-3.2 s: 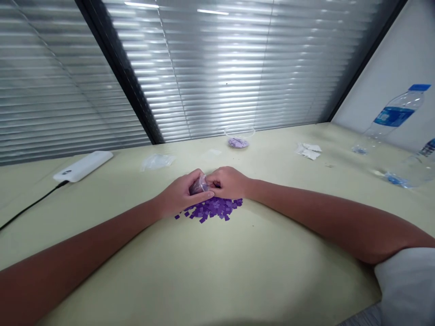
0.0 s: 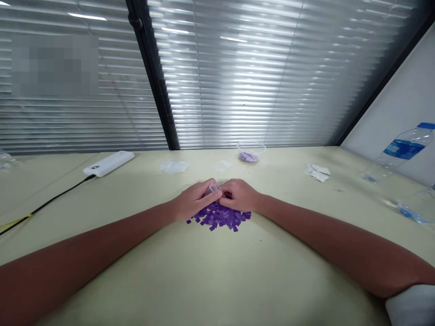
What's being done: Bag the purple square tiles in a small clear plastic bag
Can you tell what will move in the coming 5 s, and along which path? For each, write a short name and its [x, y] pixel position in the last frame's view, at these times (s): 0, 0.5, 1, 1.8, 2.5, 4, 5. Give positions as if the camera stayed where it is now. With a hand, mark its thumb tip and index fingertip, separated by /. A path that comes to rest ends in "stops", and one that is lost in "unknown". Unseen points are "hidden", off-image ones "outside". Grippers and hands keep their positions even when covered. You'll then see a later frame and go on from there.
left hand: [222, 193]/[214, 198] [222, 195]/[214, 198] [223, 197]/[213, 198] [224, 200]/[214, 198] [225, 203]/[213, 199] [216, 186]/[210, 198] [220, 194]/[210, 203]
right hand: [220, 199]/[224, 202] [219, 199]/[226, 202] [219, 199]/[225, 202] [217, 200]/[221, 203] [217, 201]/[225, 202] [221, 189]/[214, 181] [218, 197]/[219, 194]

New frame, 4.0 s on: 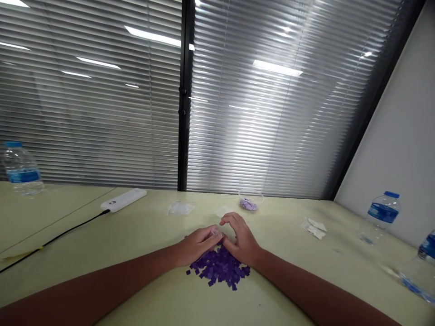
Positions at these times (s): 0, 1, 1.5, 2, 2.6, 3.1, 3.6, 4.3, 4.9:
small clear plastic bag with purple tiles: [215, 233] [216, 238] [209, 233] [209, 234] [210, 239] [213, 237] [216, 240] [217, 246] [218, 244]
left hand: [223, 233]/[215, 246] [226, 242]/[215, 251] [216, 216]/[215, 235] [216, 217]/[214, 236] [218, 223]/[216, 241] [223, 232]/[214, 246] [226, 244]/[216, 250] [229, 255]/[217, 251] [228, 253]/[219, 251]
right hand: [226, 237]/[221, 228] [222, 245]/[224, 242] [224, 235]/[221, 229] [219, 243]/[218, 239] stops

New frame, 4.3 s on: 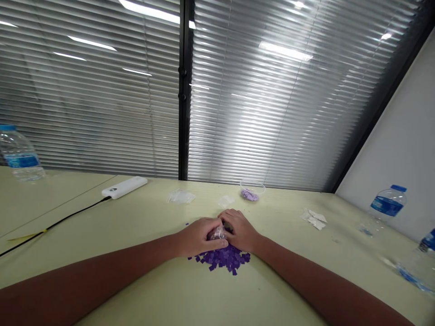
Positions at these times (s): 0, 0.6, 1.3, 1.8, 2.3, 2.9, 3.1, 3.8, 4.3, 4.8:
small clear plastic bag with purple tiles: [217, 234] [218, 232] [214, 225] [214, 224] [213, 224] [216, 224] [217, 226] [217, 227] [206, 216] [212, 225]
left hand: [229, 243]/[218, 238] [228, 240]/[219, 238] [224, 220]/[214, 233] [223, 221]/[214, 234] [224, 222]/[214, 234] [225, 226]/[216, 232] [227, 234]/[221, 235] [227, 234]/[224, 234] [211, 199]/[214, 216] [221, 213]/[215, 229]
right hand: [220, 230]/[219, 226] [221, 230]/[219, 226] [222, 228]/[222, 227] [223, 226]/[222, 227] [224, 225]/[222, 225] [227, 218]/[226, 222] [228, 219]/[228, 226] [226, 223]/[226, 227] [217, 238]/[222, 232] [219, 231]/[226, 235]

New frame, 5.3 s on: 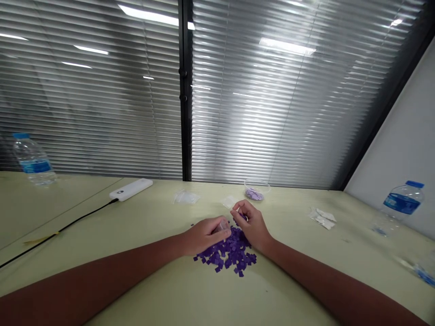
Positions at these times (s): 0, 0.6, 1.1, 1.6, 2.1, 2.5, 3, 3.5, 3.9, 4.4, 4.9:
small clear plastic bag with purple tiles: [223, 226] [223, 231] [209, 216] [212, 217] [216, 213] [221, 219] [223, 224] stops
left hand: [232, 230]/[227, 235] [234, 239]/[230, 238] [206, 198]/[219, 212] [212, 201]/[218, 210] [223, 212]/[221, 221] [228, 219]/[222, 227] [231, 231]/[224, 234] [231, 228]/[227, 231] [230, 226]/[227, 230] [229, 225]/[228, 231] [226, 218]/[224, 231]
right hand: [233, 211]/[234, 213] [233, 217]/[227, 215] [226, 222]/[237, 234] [229, 217]/[240, 229] [228, 253]/[231, 238] [227, 228]/[230, 228] [228, 222]/[229, 223] [227, 223]/[229, 224] [230, 222]/[228, 225] [231, 223]/[226, 223] [228, 228]/[223, 226]

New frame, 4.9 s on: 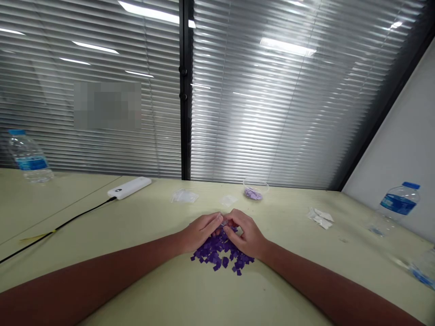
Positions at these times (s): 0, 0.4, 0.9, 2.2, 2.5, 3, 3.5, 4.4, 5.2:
small clear plastic bag with purple tiles: [222, 225] [221, 225] [222, 231] [222, 235] [249, 209] [254, 214] stops
small clear zip bag: [229, 200] [229, 200] [229, 200] [229, 200] [229, 200] [229, 200] [230, 204] [230, 211] [228, 213]
left hand: [224, 217]/[222, 231] [226, 221]/[225, 234] [225, 219]/[221, 229] [226, 219]/[213, 227] [226, 219]/[221, 232] [227, 234]/[222, 237] [225, 235]/[225, 234] [231, 255]/[238, 241] [230, 240]/[234, 225]
right hand: [226, 228]/[221, 225] [226, 228]/[224, 229] [229, 223]/[232, 229] [226, 222]/[232, 230] [248, 196]/[249, 204] [228, 222]/[222, 210] [231, 219]/[230, 210] [237, 214]/[240, 211] [233, 217]/[231, 211]

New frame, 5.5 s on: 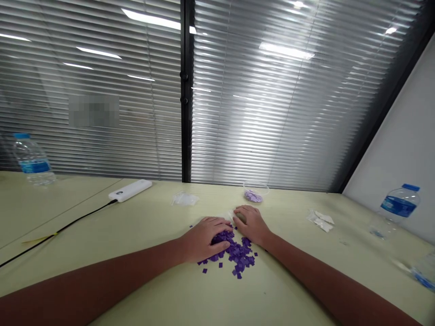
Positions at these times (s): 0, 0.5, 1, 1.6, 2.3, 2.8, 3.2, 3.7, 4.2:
small clear zip bag: [230, 216] [230, 214] [221, 223] [221, 233] [219, 227] [221, 235] [221, 236] stops
left hand: [231, 245]/[236, 231] [231, 244]/[236, 226] [224, 232]/[223, 221] [231, 252]/[215, 236] [231, 238]/[219, 234] [232, 251]/[221, 240] [232, 253]/[221, 241] [232, 256]/[223, 242] [232, 256]/[225, 241]
right hand: [236, 217]/[234, 214] [235, 216]/[237, 219] [230, 227]/[237, 234] [235, 222]/[232, 233] [227, 227]/[230, 233] [227, 230]/[231, 233] stops

